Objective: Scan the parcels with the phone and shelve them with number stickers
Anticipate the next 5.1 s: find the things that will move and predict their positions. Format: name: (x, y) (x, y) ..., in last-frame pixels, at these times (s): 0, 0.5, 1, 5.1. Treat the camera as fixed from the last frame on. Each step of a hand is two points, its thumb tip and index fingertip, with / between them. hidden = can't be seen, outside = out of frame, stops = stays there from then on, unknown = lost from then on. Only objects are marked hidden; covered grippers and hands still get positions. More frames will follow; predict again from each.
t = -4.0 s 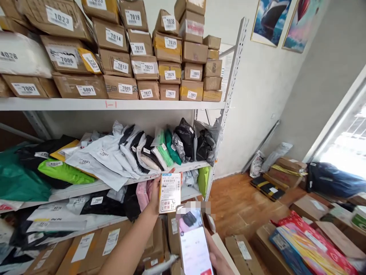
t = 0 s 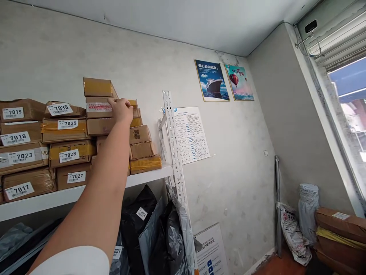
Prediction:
left hand: (131, 107)/(129, 105) (128, 108)/(123, 102) outside outside

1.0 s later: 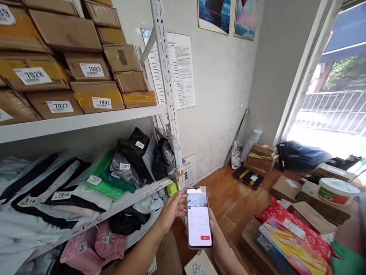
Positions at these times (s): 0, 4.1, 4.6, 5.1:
smartphone: (198, 218) hidden hidden (142, 250)
left hand: (182, 194)/(189, 193) (13, 214)/(22, 207) (95, 180)/(92, 180) (102, 184)/(101, 187)

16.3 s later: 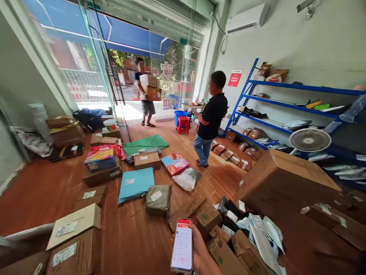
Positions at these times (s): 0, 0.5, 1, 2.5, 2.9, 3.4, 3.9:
smartphone: (182, 246) outside outside outside outside outside outside
right hand: (187, 222)/(178, 231) (122, 268)/outside outside outside outside outside outside

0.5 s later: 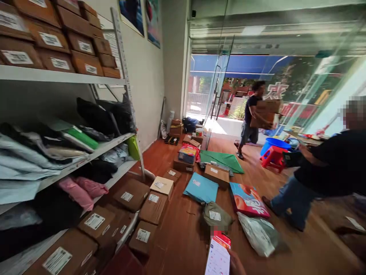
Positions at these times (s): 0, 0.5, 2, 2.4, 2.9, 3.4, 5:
smartphone: (218, 256) (161, 237) (174, 222) (171, 221) (172, 222) (172, 223) (182, 172)
right hand: (226, 246)/(218, 249) (164, 230)/(165, 223) (177, 219)/(172, 209) (181, 224)/(171, 217) (180, 223)/(173, 219) (185, 229)/(173, 217) (191, 164)/(177, 171)

